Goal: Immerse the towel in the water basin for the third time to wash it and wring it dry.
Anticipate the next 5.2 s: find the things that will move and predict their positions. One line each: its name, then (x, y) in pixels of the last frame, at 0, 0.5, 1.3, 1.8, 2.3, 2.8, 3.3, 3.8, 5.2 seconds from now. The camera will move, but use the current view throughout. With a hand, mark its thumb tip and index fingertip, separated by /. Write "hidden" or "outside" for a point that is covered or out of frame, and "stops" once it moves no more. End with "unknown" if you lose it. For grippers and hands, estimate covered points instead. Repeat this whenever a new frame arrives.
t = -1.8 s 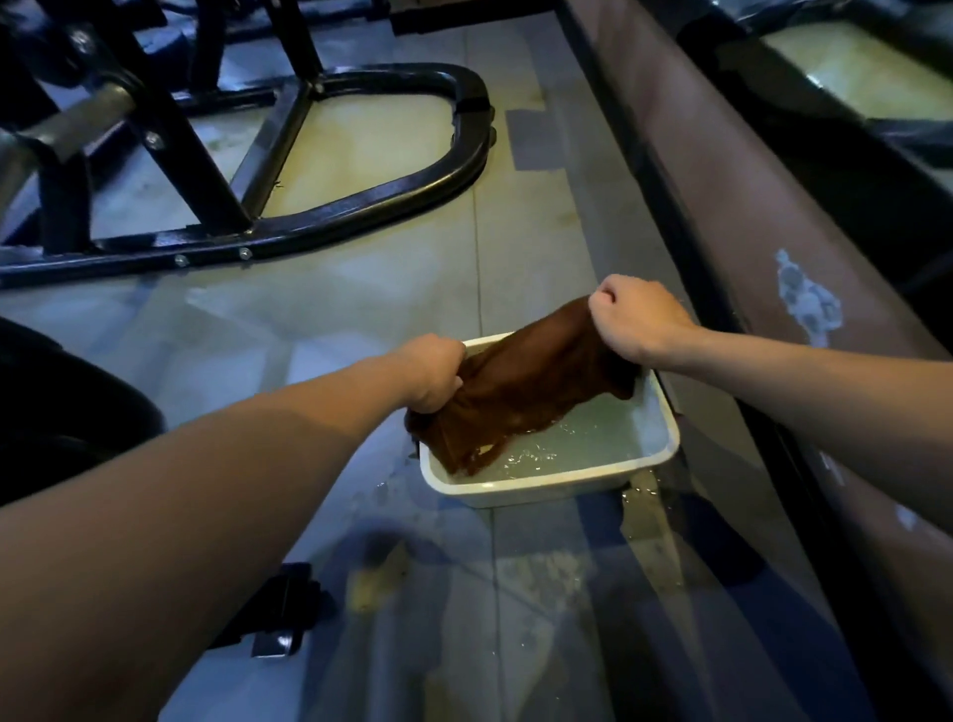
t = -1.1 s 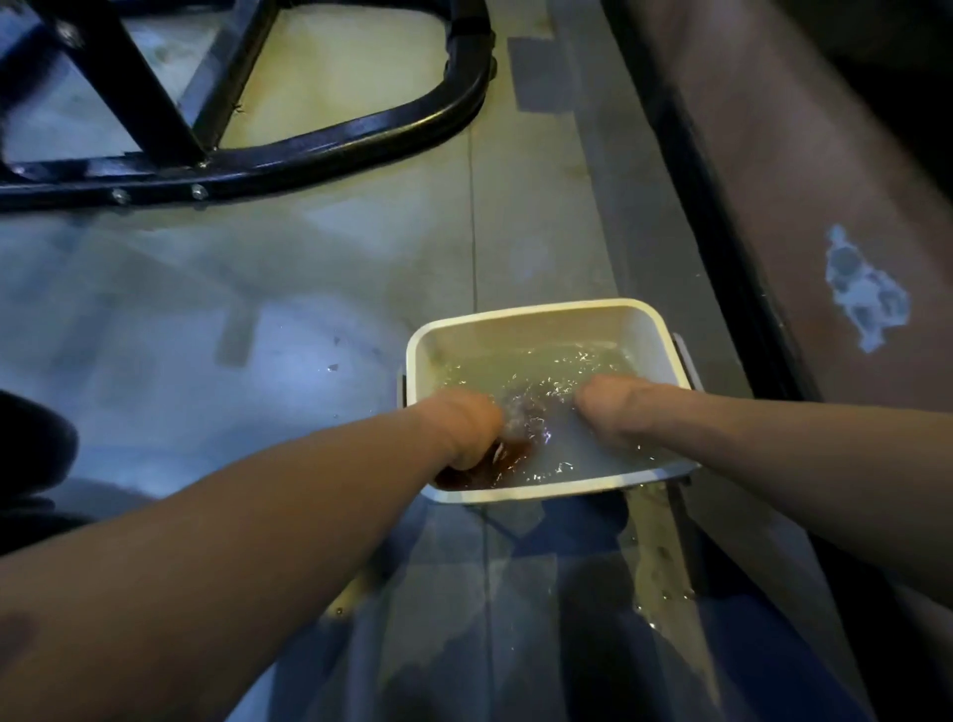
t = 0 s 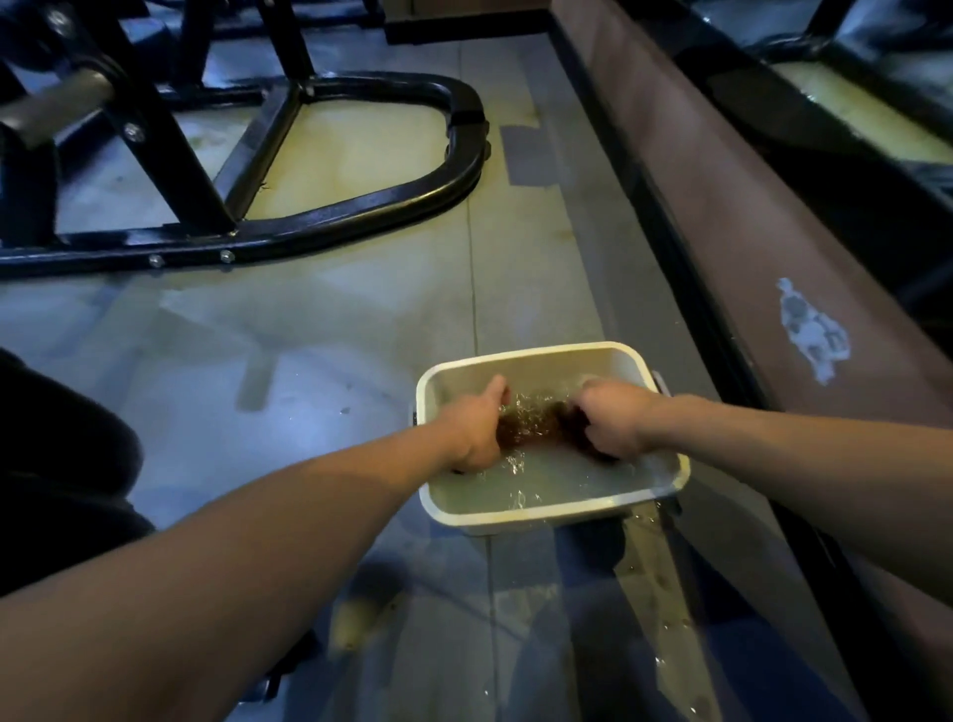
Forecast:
brown towel: (536, 424) (533, 428) (529, 433) (530, 417) (514, 395) (550, 403) (549, 377) (530, 405) (543, 409)
left hand: (488, 444)/(503, 400) (479, 461)/(488, 453) (480, 446)/(480, 443) (499, 401)/(509, 420) (517, 379)/(527, 392) (571, 448)/(545, 445) (528, 387)/(538, 347) (576, 414)/(574, 433) (583, 411)/(585, 429)
right hand: (592, 428)/(582, 428) (597, 468)/(582, 451) (567, 429)/(573, 434) (556, 382)/(554, 389) (564, 398)/(557, 354) (574, 410)/(578, 400) (561, 422)/(558, 422) (546, 388)/(529, 352) (549, 386)/(526, 353)

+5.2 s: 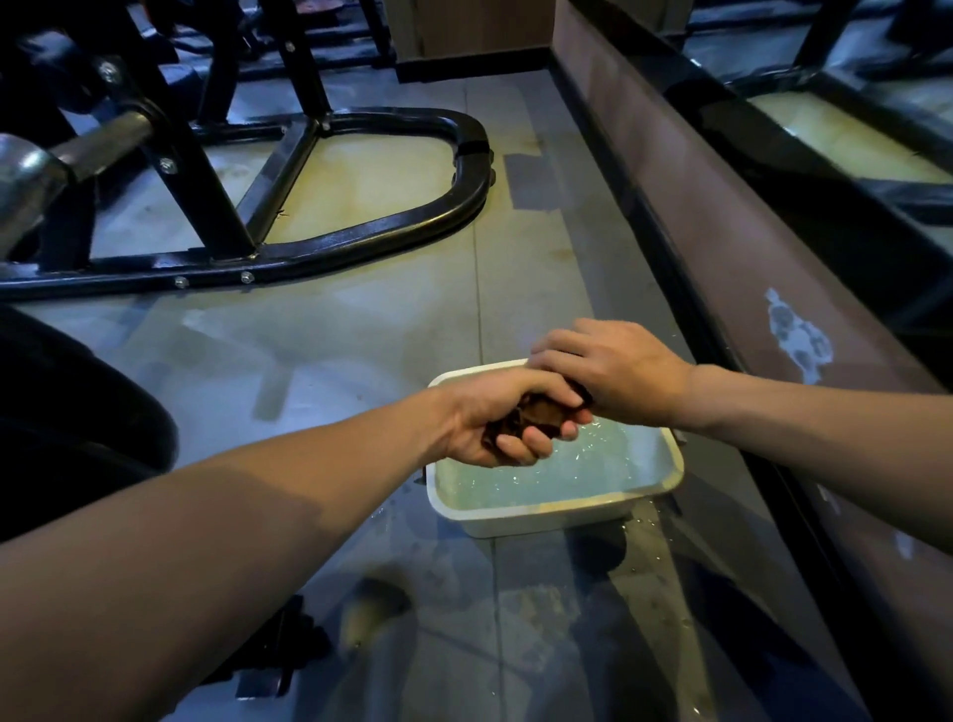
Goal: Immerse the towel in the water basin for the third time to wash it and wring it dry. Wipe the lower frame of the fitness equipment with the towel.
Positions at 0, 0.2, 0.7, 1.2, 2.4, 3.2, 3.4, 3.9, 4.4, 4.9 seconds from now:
brown towel: (542, 409) (550, 409) (540, 395) (536, 352) hidden hidden hidden hidden hidden hidden
left hand: (579, 410)/(581, 426) (565, 452)/(549, 446) (528, 389)/(533, 363) (498, 365)/(500, 344) unknown
right hand: (549, 389)/(526, 359) (553, 413)/(541, 402) (536, 434)/(543, 433) (550, 388)/(556, 323) unknown

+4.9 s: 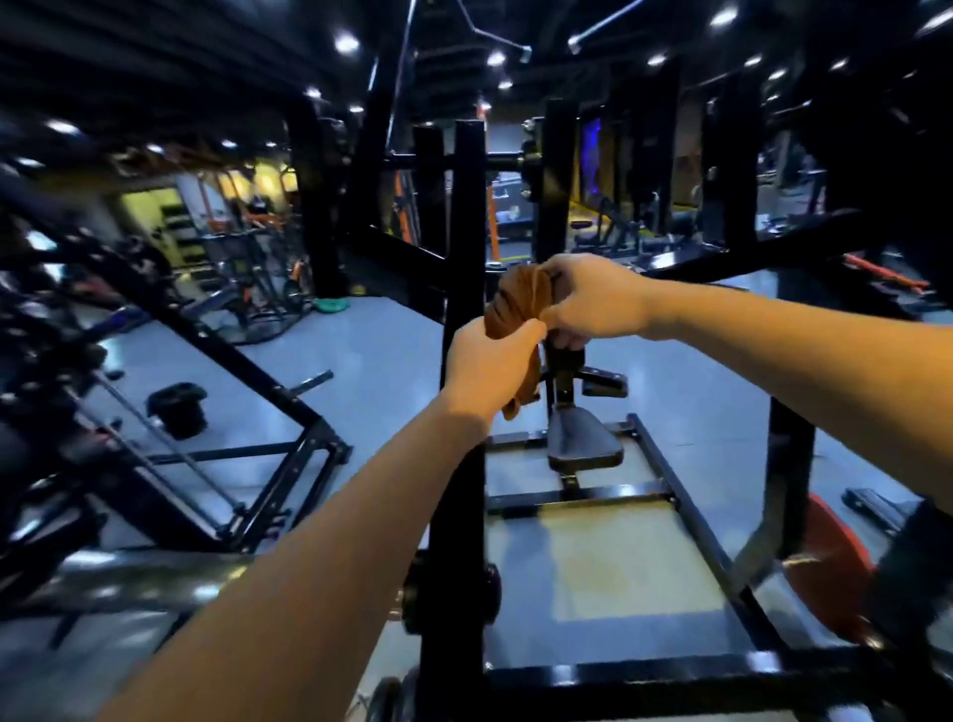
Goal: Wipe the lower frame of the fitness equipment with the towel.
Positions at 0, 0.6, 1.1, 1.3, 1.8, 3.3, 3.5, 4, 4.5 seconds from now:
brown towel: (517, 313) (283, 393) (225, 451) (219, 461) (177, 462) (347, 389) (371, 380) (418, 365) (435, 358)
left hand: (540, 336)/(531, 359) (287, 423)/(257, 437) (217, 465)/(219, 475) (216, 470)/(221, 483) (169, 471)/(175, 483) (343, 394)/(358, 386) (361, 386)/(376, 383) (407, 364)/(412, 370) (423, 355)/(430, 354)
right hand: (545, 322)/(540, 301) (324, 388)/(339, 387) (257, 437)/(271, 436) (245, 448)/(260, 439) (200, 450)/(221, 445) (345, 375)/(359, 378) (377, 377)/(376, 375) (420, 373)/(418, 372) (442, 354)/(441, 359)

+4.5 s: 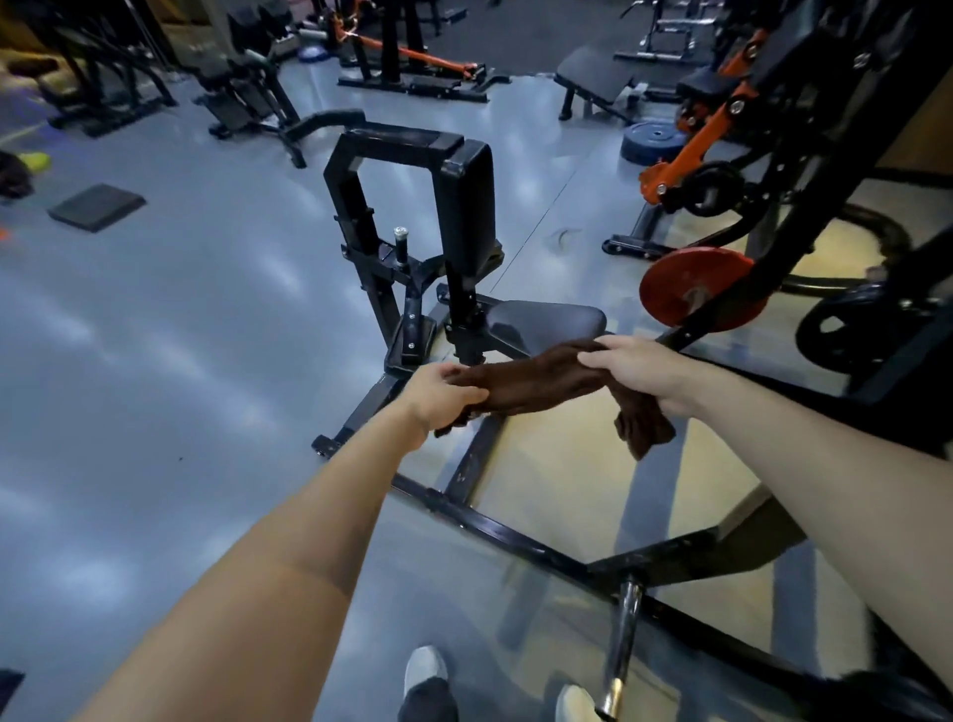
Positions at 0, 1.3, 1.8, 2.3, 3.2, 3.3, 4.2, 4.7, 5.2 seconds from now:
brown towel: (548, 380) (516, 350) (583, 355) (659, 379) (670, 458) (669, 473) (630, 520) (627, 506) (616, 495)
left hand: (484, 398)/(481, 384) (485, 308)/(503, 313) (543, 342)/(556, 316) (629, 339)/(638, 333) (656, 424)/(665, 425) (655, 439)/(663, 441) (622, 495)/(639, 485) (622, 486)/(624, 487) (623, 466)/(632, 469)
right hand: (579, 356)/(573, 367) (537, 303)/(525, 316) (625, 318)/(621, 318) (719, 365)/(721, 367) (698, 452)/(695, 453) (697, 468)/(690, 469) (650, 509)/(647, 509) (660, 508)/(654, 505) (651, 498)/(649, 496)

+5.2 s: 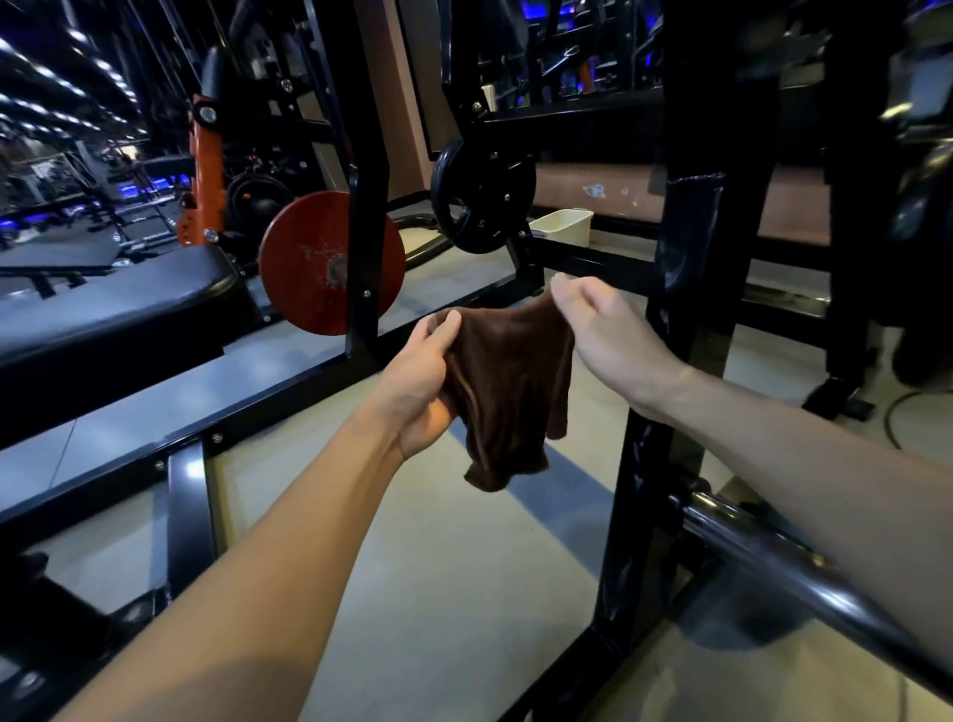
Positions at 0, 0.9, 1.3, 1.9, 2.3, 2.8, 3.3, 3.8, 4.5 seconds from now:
brown towel: (508, 383) (483, 407) (463, 421) (474, 423) (476, 423) (488, 424) (473, 378) (493, 408) (478, 394)
left hand: (458, 321)/(476, 315) (428, 345)/(433, 345) (426, 373)/(443, 368) (458, 367)/(472, 374) (437, 361)/(456, 369) (429, 367)/(421, 349) (420, 336)/(433, 340) (451, 373)/(452, 367) (458, 394)/(456, 391)
right hand: (555, 278)/(546, 309) (533, 352)/(533, 360) (503, 358)/(494, 340) (523, 389)/(519, 399) (512, 387)/(498, 390) (502, 378)/(513, 344) (513, 319)/(522, 325) (515, 372)/(509, 333) (513, 373)/(519, 386)

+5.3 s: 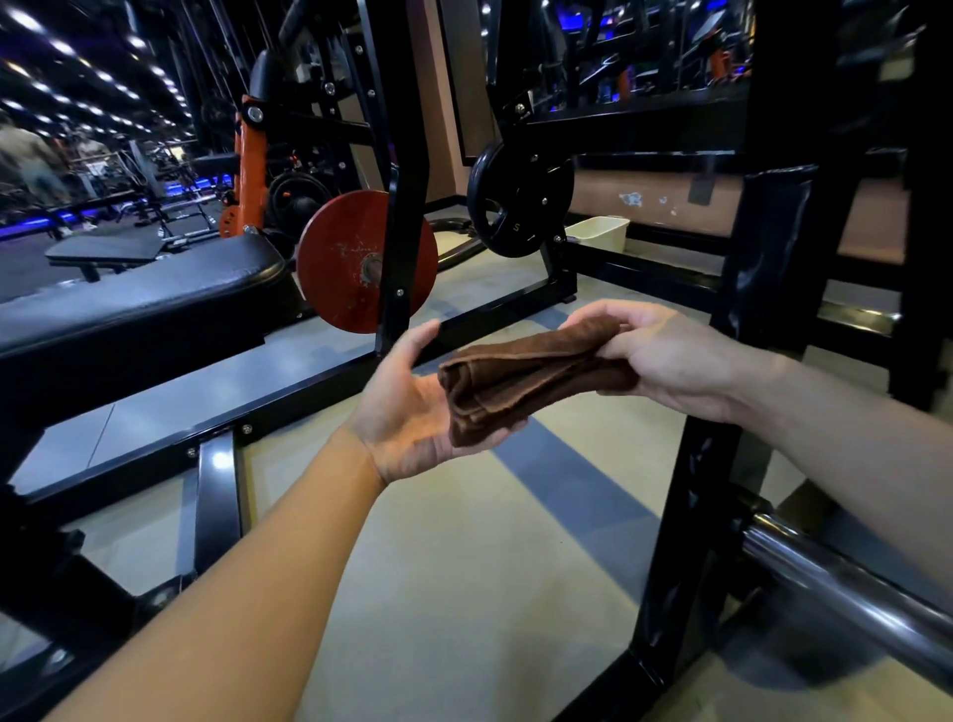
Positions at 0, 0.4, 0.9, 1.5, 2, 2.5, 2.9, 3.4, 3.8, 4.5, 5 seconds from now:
brown towel: (524, 378) (538, 336) (604, 344) (600, 319) (742, 276) (712, 346) (708, 344) (696, 359) (703, 379) (705, 307) (698, 371)
left hand: (454, 329)/(525, 367) (545, 362)/(547, 367) (585, 313)/(604, 332) (595, 270)/(608, 303) (630, 237)/(667, 256) (650, 319)/(695, 355) (671, 347)/(716, 382) (683, 356)/(715, 385) (651, 359)/(695, 392) (677, 337)/(721, 374) (648, 330)/(708, 377)
right hand: (601, 363)/(562, 342) (600, 301)/(591, 300) (608, 284)/(611, 266) (597, 301)/(594, 270) (766, 296)/(743, 249) (743, 409)/(728, 357) (735, 381)/(703, 339) (718, 388)/(695, 347) (725, 406)/(693, 369) (742, 322)/(697, 298) (710, 353)/(669, 334)

